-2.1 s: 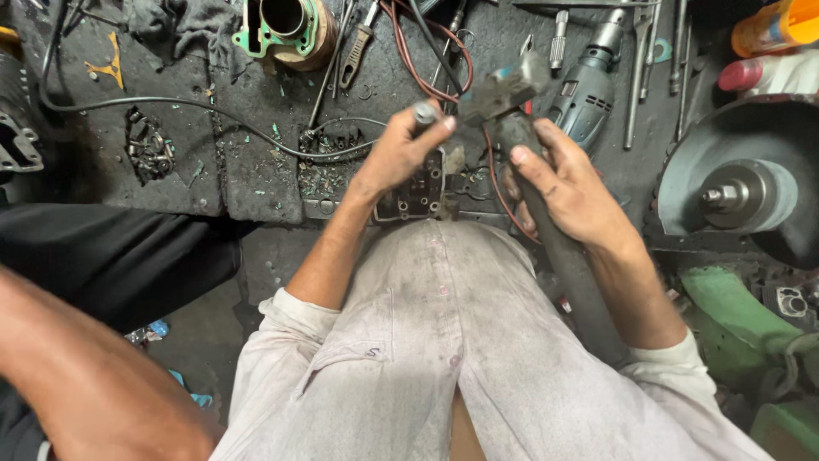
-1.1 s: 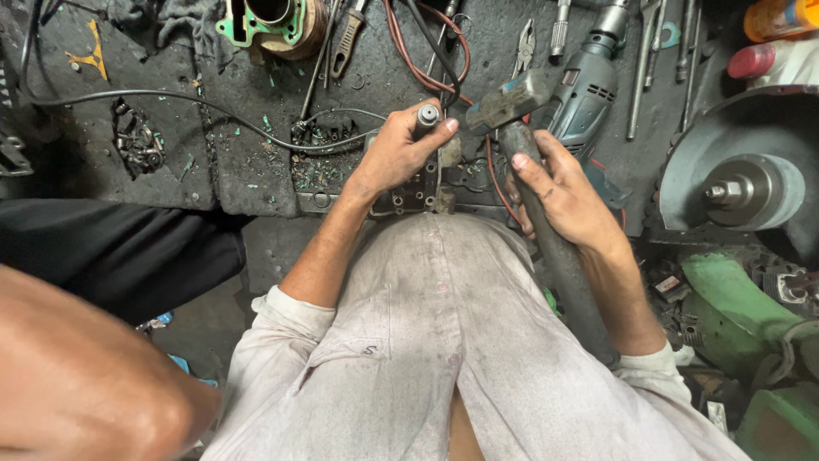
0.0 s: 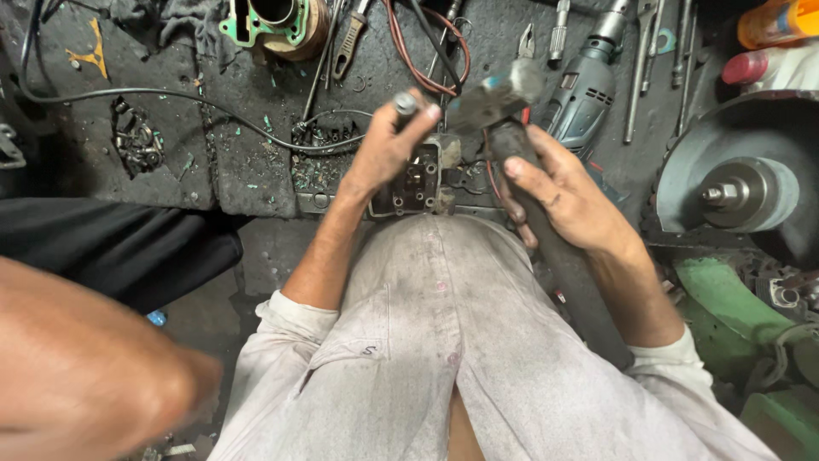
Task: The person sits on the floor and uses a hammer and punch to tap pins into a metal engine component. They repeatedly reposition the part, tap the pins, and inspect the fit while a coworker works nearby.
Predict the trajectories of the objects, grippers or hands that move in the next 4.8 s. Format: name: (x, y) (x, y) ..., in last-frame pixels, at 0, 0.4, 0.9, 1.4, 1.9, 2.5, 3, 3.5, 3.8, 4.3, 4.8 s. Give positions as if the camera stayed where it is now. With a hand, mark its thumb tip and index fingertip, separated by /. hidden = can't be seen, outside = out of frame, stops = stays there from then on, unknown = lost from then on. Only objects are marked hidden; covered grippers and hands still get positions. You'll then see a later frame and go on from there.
metal-handled hammer: (535, 199) (540, 211) (527, 202) (527, 199) (526, 200) (706, 226) (532, 219) (594, 165) (603, 148) (606, 142) (606, 142)
steel punch: (404, 110) (408, 115) (384, 110) (402, 115) (420, 124) (427, 127) (417, 133) (356, 43) (374, 50) (357, 63) (357, 63)
engine cylinder head: (412, 179) (412, 179) (412, 179) (412, 179) (412, 179) (412, 179) (412, 179) (412, 179) (412, 179) (406, 178) (424, 208)
left hand: (434, 112)/(427, 128) (439, 118)/(423, 135) (415, 112)/(405, 132) (434, 121)/(415, 138) (446, 129)/(423, 145) (452, 134)/(427, 147) (447, 139)/(446, 137) (360, 59)/(352, 15) (363, 78)/(359, 53) (374, 168)/(358, 153) (403, 231)/(371, 198)
right hand: (511, 163)/(498, 157) (519, 175)/(511, 170) (508, 171)/(501, 166) (504, 157)/(504, 152) (501, 160)/(497, 159) (749, 259)/(687, 244) (485, 172)/(469, 162) (583, 143)/(614, 123) (605, 123)/(642, 90) (437, 160)/(457, 141) (475, 202)/(473, 175)

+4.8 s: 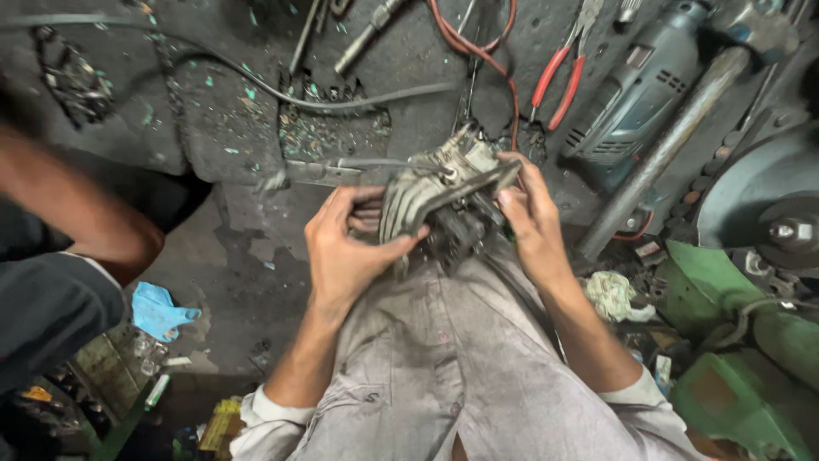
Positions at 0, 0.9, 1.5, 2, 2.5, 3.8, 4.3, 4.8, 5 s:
engine cylinder head: (445, 205) (459, 261) (458, 268) (460, 267) (447, 289) (462, 300) (468, 297) (492, 293) (494, 292)
left hand: (419, 230)/(383, 187) (442, 291)/(389, 262) (442, 300)/(389, 272) (424, 304)/(382, 268) (399, 299)/(371, 263) (417, 310)/(415, 254) (419, 308)/(416, 249) (428, 315)/(412, 268) (427, 307)/(411, 265)
right hand: (504, 197)/(502, 160) (529, 239)/(511, 201) (526, 253)/(516, 210) (529, 262)/(526, 218) (521, 267)/(532, 238) (531, 315)/(536, 264) (537, 314)/(542, 263) (579, 270)/(566, 241) (579, 265)/(570, 235)

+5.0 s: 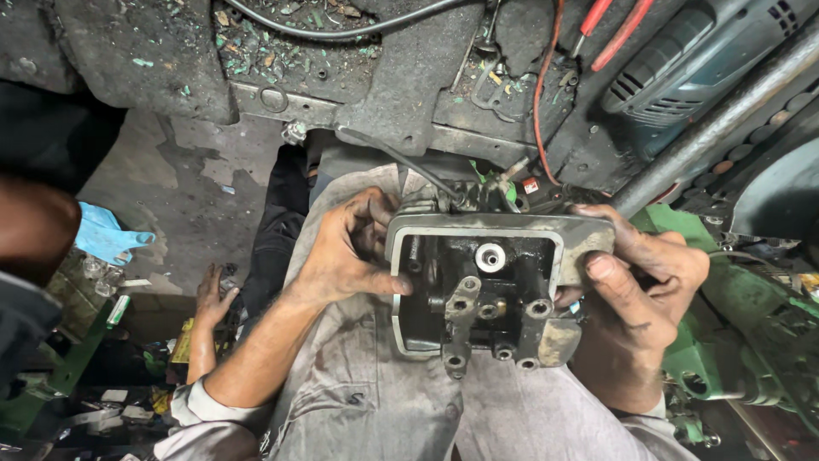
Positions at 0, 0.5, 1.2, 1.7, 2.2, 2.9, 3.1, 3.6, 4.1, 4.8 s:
engine cylinder head: (489, 282) (483, 281) (473, 278) (432, 123) (428, 79) (459, 88) (461, 80) (432, 78) (425, 98) (426, 93)
left hand: (404, 288)/(387, 232) (402, 289)/(386, 237) (398, 283)/(381, 234) (352, 170)/(332, 107) (351, 135)/(371, 127) (441, 126)/(396, 62) (435, 116)/(405, 55) (394, 99)/(365, 50) (402, 111)/(388, 58) (386, 111)/(398, 74)
right hand: (601, 262)/(590, 216) (587, 263)/(575, 219) (570, 258)/(564, 208) (549, 133)/(525, 71) (459, 131)/(475, 97) (521, 111)/(532, 94) (504, 91)/(551, 45) (487, 66)/(518, 21) (369, 66)/outside (403, 138)/(415, 108)

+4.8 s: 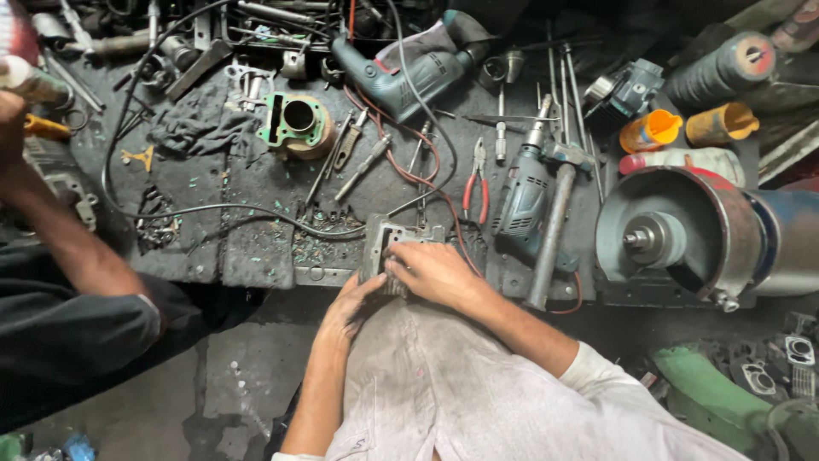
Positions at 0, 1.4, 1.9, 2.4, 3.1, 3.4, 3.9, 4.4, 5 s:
engine cylinder head: (402, 254) (391, 231) (407, 249) (405, 259) (391, 255) (391, 255) (405, 263) (415, 261) (403, 247)
T-handle reamer: (418, 151) (418, 151) (418, 151) (418, 151) (487, 129) (513, 120) (576, 229) (493, 268) (470, 259)
left hand: (383, 277)/(388, 263) (405, 269)/(373, 258) (407, 303)/(405, 287) (387, 283)/(380, 281) (321, 281)/(313, 278) (332, 270)/(325, 265) (417, 281)/(431, 221) (428, 263)/(425, 218) (416, 236)/(378, 191)
right hand: (391, 268)/(396, 257) (442, 257)/(436, 239) (442, 249)/(446, 228) (469, 178)/(469, 166) (448, 111)/(438, 107) (523, 133)/(539, 107) (565, 248)/(563, 234) (489, 299)/(489, 250) (469, 273)/(465, 265)

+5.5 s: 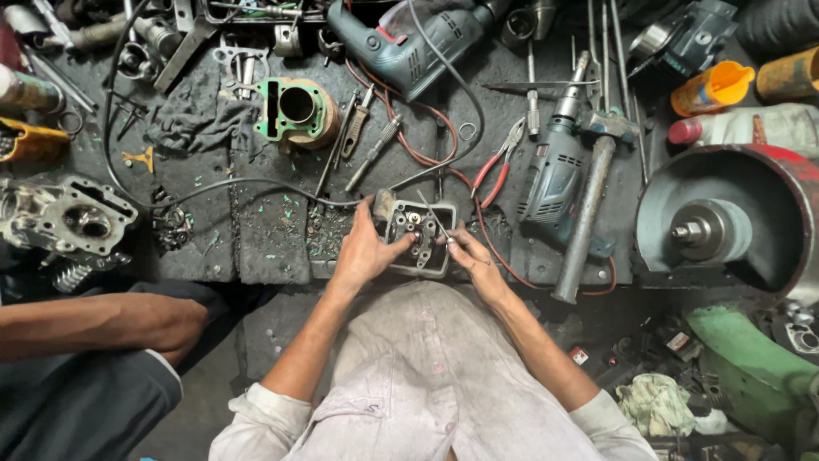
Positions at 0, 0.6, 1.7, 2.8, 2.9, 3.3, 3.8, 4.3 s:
engine cylinder head: (417, 237) (425, 200) (436, 199) stops
T-handle reamer: (445, 233) (476, 152) (468, 265) (457, 254) (456, 247) (461, 260) (453, 256) (453, 255)
left hand: (413, 237)/(366, 193) (424, 217)/(360, 177) (445, 245)/(404, 180) (447, 243)/(407, 185) (448, 244)/(408, 185) (450, 244)/(413, 179) (448, 236)/(406, 175) (449, 243)/(411, 176)
right hand: (452, 248)/(441, 243) (478, 161)/(470, 149) (464, 271)/(465, 249) (438, 260)/(438, 220) (451, 245)/(452, 218) (474, 249)/(493, 212) (447, 269)/(429, 260) (445, 251)/(446, 238)

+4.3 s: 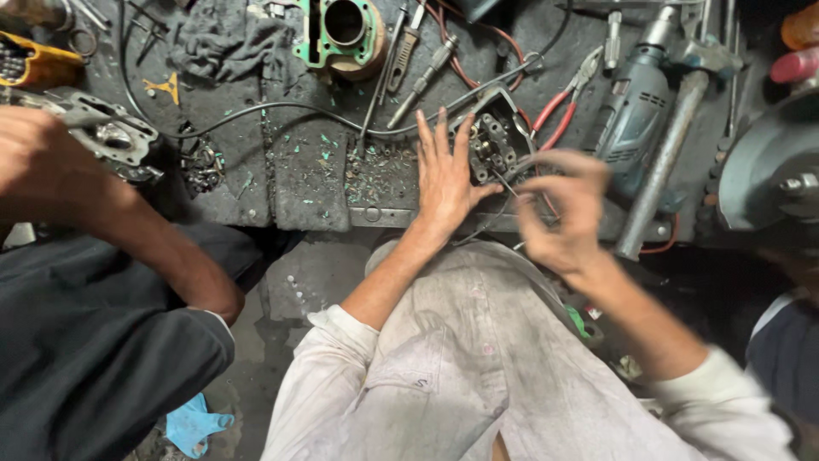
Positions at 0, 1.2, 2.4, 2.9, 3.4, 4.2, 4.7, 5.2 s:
T-handle reamer: (520, 200) hidden (518, 196) (506, 197) (516, 192) (638, 149) (570, 74) (569, 68)
left hand: (499, 190)/(466, 111) (492, 187)/(470, 117) (497, 190)/(472, 121) (495, 190)/(473, 121) (498, 190)/(480, 118) (503, 188)/(492, 114) (504, 186)/(495, 110) (509, 181)/(497, 94)
right hand: (512, 196)/(518, 181) (508, 244)/(485, 235) (546, 193)/(559, 171) (502, 214)/(496, 196) (516, 243)/(517, 221) (627, 174)/(616, 185) (566, 106)/(581, 90) (529, 160)/(525, 144)

